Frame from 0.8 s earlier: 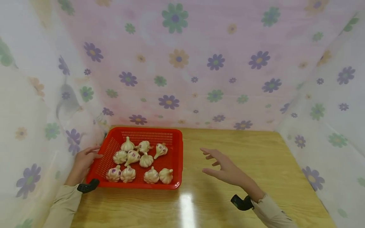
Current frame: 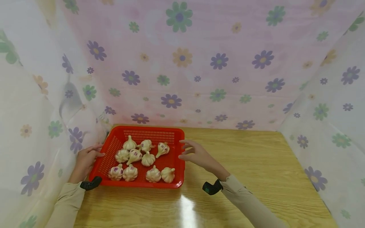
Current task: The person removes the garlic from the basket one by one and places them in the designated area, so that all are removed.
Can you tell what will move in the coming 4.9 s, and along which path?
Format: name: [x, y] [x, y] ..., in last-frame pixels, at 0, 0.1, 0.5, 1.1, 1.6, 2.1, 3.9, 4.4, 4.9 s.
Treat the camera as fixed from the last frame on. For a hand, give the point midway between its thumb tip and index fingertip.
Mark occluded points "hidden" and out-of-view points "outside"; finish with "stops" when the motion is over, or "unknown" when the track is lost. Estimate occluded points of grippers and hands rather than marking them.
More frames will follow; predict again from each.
white garlic bulb with purple marks: [163, 149] [163, 149] [163, 149] [163, 150] [162, 150] [161, 150] [165, 142] [173, 139] [180, 139]
right hand: [183, 149] [180, 148] [173, 145] [166, 143] [165, 144] [164, 145] [168, 137] [176, 133] [184, 133]

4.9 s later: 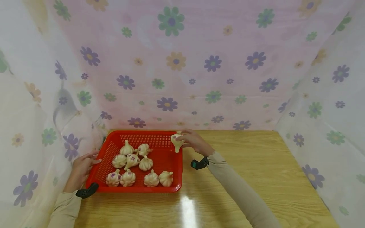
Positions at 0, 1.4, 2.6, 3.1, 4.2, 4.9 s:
white garlic bulb with purple marks: [177, 141] [190, 146] [196, 150] stops
right hand: [180, 136] [192, 140] [199, 146] [199, 146] [201, 141] [190, 140]

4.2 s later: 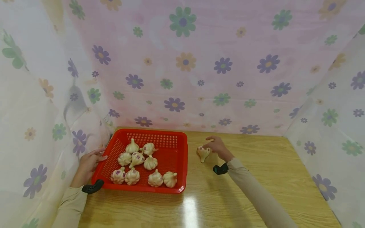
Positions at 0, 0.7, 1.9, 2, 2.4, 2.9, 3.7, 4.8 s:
right hand: [207, 143] [196, 142] [174, 153] [172, 155] [167, 161] [167, 175] [167, 179] [165, 183]

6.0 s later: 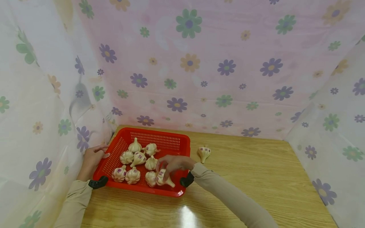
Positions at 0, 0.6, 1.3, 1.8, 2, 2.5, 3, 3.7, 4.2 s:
white garlic bulb with purple marks: [164, 178] [169, 169] [180, 159] [193, 153] [196, 152] [203, 149] [207, 150] [214, 151] [216, 152]
right hand: [163, 178] [169, 168] [182, 157] [195, 153] [199, 152] [206, 150] [211, 149] [216, 151] [219, 151]

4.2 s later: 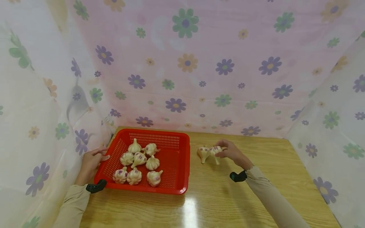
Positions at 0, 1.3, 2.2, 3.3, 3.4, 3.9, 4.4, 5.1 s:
right hand: [219, 151] [226, 152] [225, 148] [196, 151] [192, 151] [176, 159] [161, 170] [154, 176]

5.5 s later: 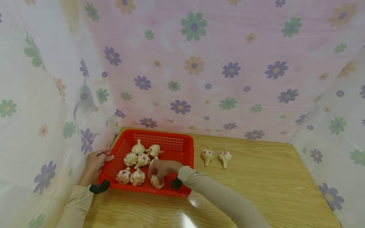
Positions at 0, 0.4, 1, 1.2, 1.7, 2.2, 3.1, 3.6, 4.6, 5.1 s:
white garlic bulb: [157, 181] [158, 181] [157, 180] [157, 178] [163, 173] [168, 169] [182, 164] [189, 160] [201, 155] [208, 154]
right hand: [159, 181] [160, 183] [159, 181] [159, 179] [164, 175] [168, 170] [183, 164] [192, 160] [204, 154] [211, 152]

